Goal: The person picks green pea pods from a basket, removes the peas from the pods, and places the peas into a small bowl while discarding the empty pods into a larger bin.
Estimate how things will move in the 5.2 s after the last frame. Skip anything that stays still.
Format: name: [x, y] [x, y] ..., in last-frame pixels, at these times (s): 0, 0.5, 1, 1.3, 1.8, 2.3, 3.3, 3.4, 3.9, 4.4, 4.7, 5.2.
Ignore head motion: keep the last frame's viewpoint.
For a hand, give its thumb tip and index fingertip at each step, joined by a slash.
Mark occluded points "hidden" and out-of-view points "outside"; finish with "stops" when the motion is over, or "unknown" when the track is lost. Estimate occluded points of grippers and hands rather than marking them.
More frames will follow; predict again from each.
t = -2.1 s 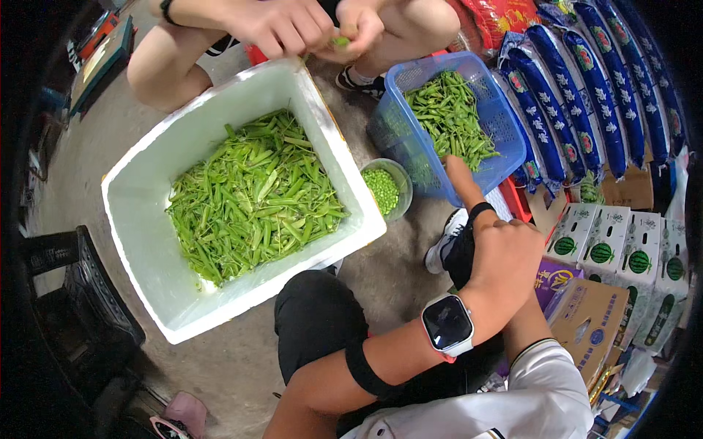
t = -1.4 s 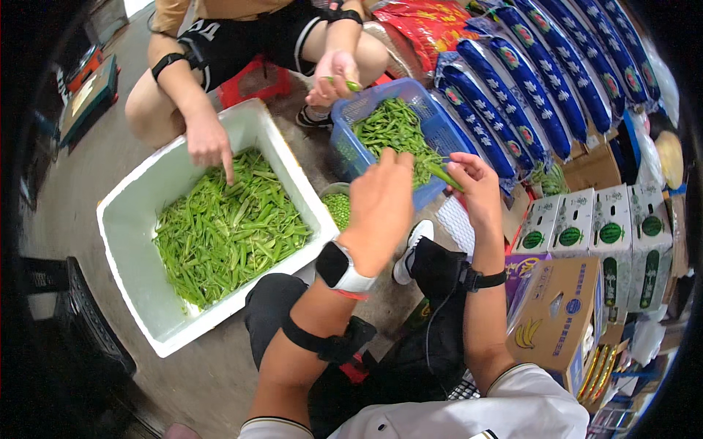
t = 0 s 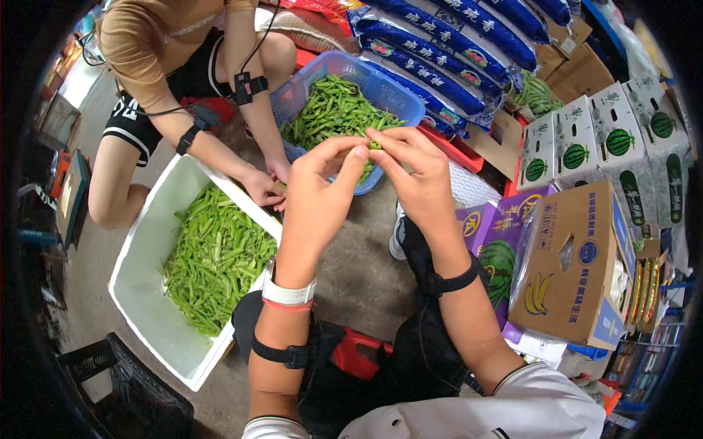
green pea pod: [373, 145] [347, 163] [334, 180] [331, 183] [328, 188] [330, 190] [320, 178] [321, 177] [323, 192] [328, 194] [326, 194] [315, 198]
left hand: [364, 153]/[362, 142] [339, 160]/[340, 161] [317, 160]/[316, 164] [313, 161]/[313, 168] [308, 158]/[305, 165] [317, 159]/[309, 157] [319, 167]/[309, 159] [319, 167]/[312, 160] [316, 173]/[313, 169] [316, 174]/[312, 166] [318, 177]/[313, 171] [307, 184]/[301, 177]
right hand: [375, 155]/[373, 130] [350, 170]/[342, 146] [332, 167]/[326, 155] [333, 169]/[328, 152] [331, 180]/[325, 159] [332, 178]/[327, 162] [325, 188]/[319, 168] [322, 191]/[317, 169] [324, 200]/[308, 169] [331, 199]/[310, 181] [328, 201]/[307, 189] [319, 211]/[297, 193]

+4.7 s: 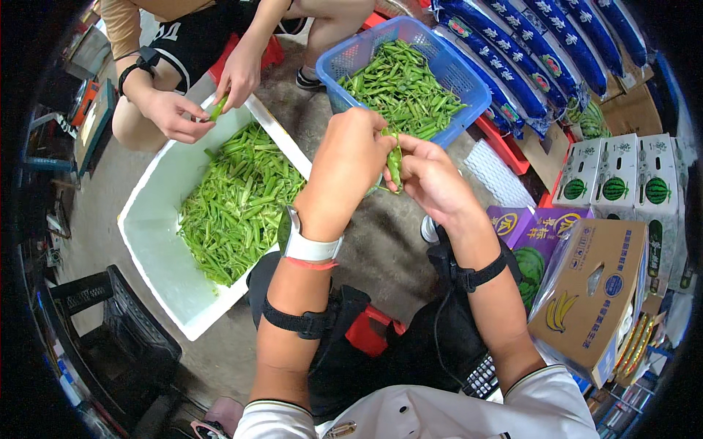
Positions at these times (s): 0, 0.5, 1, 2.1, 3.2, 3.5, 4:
green pea pod: [393, 159] [380, 161] [370, 182] hidden [358, 181] [359, 183] hidden
left hand: [389, 139]/[382, 132] [376, 143]/[368, 135] [366, 136]/[334, 151] [435, 279]/[435, 281] [473, 295]/[472, 293] [477, 300]/[477, 297] [466, 294]/[466, 289]
right hand: [395, 168]/[374, 149] [382, 175]/[361, 151] [367, 182]/[354, 175] [357, 178]/[362, 182] [358, 178]/[361, 167] stops

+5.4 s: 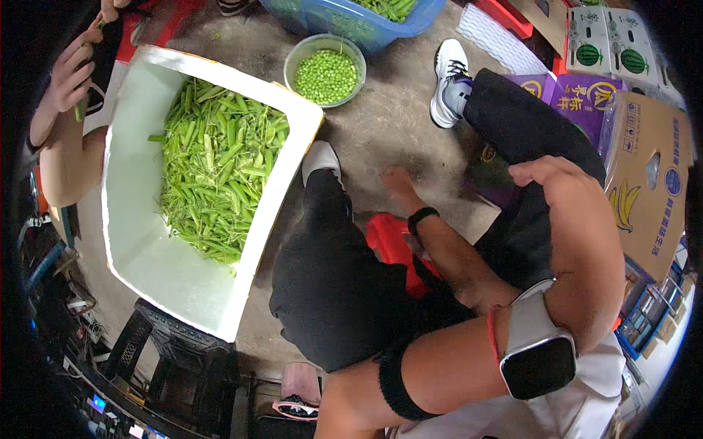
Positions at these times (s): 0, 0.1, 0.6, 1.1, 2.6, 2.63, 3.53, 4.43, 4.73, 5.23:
left hand: [481, 238]/[482, 223] [482, 243]/[482, 227] [481, 253]/[482, 235] [491, 253]/[492, 234] [538, 213]/[538, 183] [540, 212]/[540, 182] [541, 152]/[524, 132] outside outside [190, 119]/[195, 121]
right hand: [373, 167]/[374, 165] [369, 180]/[370, 177] [355, 197]/[356, 193] [359, 177]/[359, 175] [337, 51]/[337, 43] [341, 50]/[341, 42] [375, 3]/outside outside outside outside

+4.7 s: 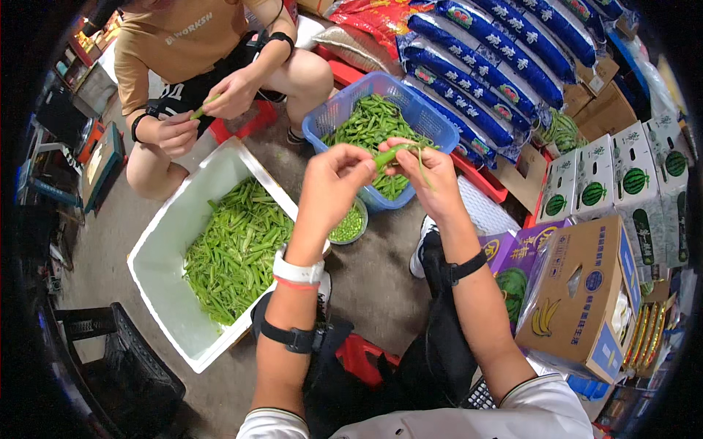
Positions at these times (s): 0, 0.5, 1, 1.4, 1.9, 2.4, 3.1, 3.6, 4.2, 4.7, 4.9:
green pea pod with long stem: [388, 157] [374, 163] [374, 185] [379, 175] [387, 162] [387, 163] [391, 147] [379, 153] [381, 150] [380, 159] [378, 161]
left hand: [371, 163]/[371, 162] [254, 210]/[256, 213] [258, 230]/[255, 223] [377, 189]/[371, 167] [381, 172]/[379, 164] [386, 176]/[382, 166] [382, 161]/[376, 149] [366, 140]/[368, 131] [364, 145]/[365, 137] [365, 150]/[368, 147] [363, 152]/[366, 152]
right hand: [401, 151]/[388, 142] [379, 155]/[374, 155] [377, 179]/[374, 178] [389, 170]/[379, 163] [394, 159]/[386, 154] [398, 152]/[391, 148] [416, 138]/[408, 137] [390, 162]/[386, 151] [390, 160]/[389, 148] [387, 168]/[386, 152] [384, 170]/[381, 153]

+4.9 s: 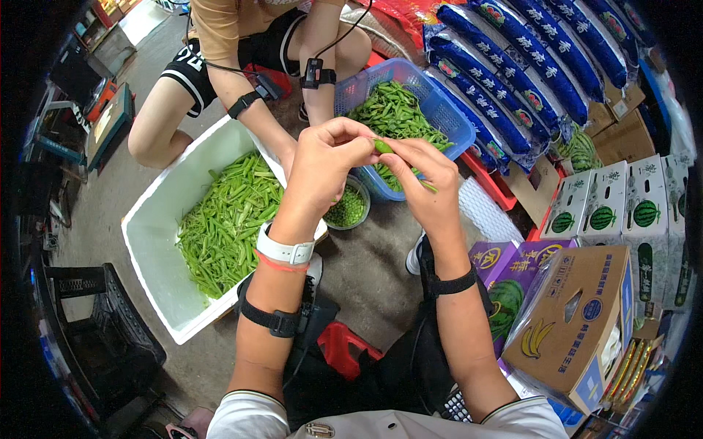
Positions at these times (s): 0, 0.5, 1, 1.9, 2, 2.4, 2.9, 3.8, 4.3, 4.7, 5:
green pea pod with long stem: [384, 148] [384, 146] [393, 144] [388, 150] [390, 150] [387, 158] [379, 166] [369, 167] [363, 173] [358, 177] [357, 175]
left hand: [369, 136]/[373, 136] [367, 135]/[373, 136] [379, 134]/[382, 133] [383, 138]/[380, 135] [386, 142]/[383, 138] [379, 151]/[380, 144] [372, 150]/[371, 144] [364, 144]/[364, 141] [363, 151]/[362, 153] [360, 152]/[357, 156] [357, 149]/[356, 151]
right hand: [390, 158]/[389, 139] [393, 156]/[389, 142] [402, 148]/[392, 146] [395, 158]/[398, 148] [396, 159]/[400, 149] [391, 157]/[389, 153] [389, 154]/[379, 153] [379, 158]/[367, 160] [366, 175]/[362, 181] [357, 183]/[348, 181] [357, 191]/[347, 181]

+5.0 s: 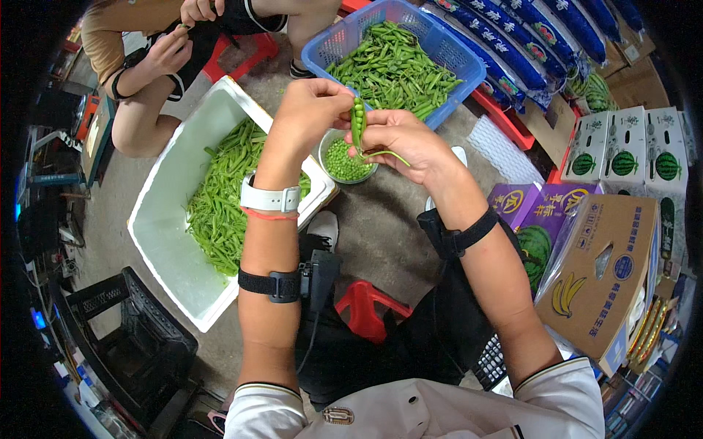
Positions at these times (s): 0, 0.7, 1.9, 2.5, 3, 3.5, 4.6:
green pea pod with long stem: [358, 124] [363, 169] hidden hidden hidden hidden hidden
left hand: [354, 95]/[353, 97] [328, 100]/[313, 102] [291, 114]/[279, 136] [265, 111]/[256, 137] [309, 120]/[293, 134] [351, 126]/[328, 130] [360, 62]/[366, 54]
right hand: [361, 142]/[347, 132] [362, 160]/[363, 167] [357, 151]/[371, 155] [275, 152]/[285, 148] [421, 88]/[423, 90] [424, 77]/[426, 71] [410, 97]/[404, 85]

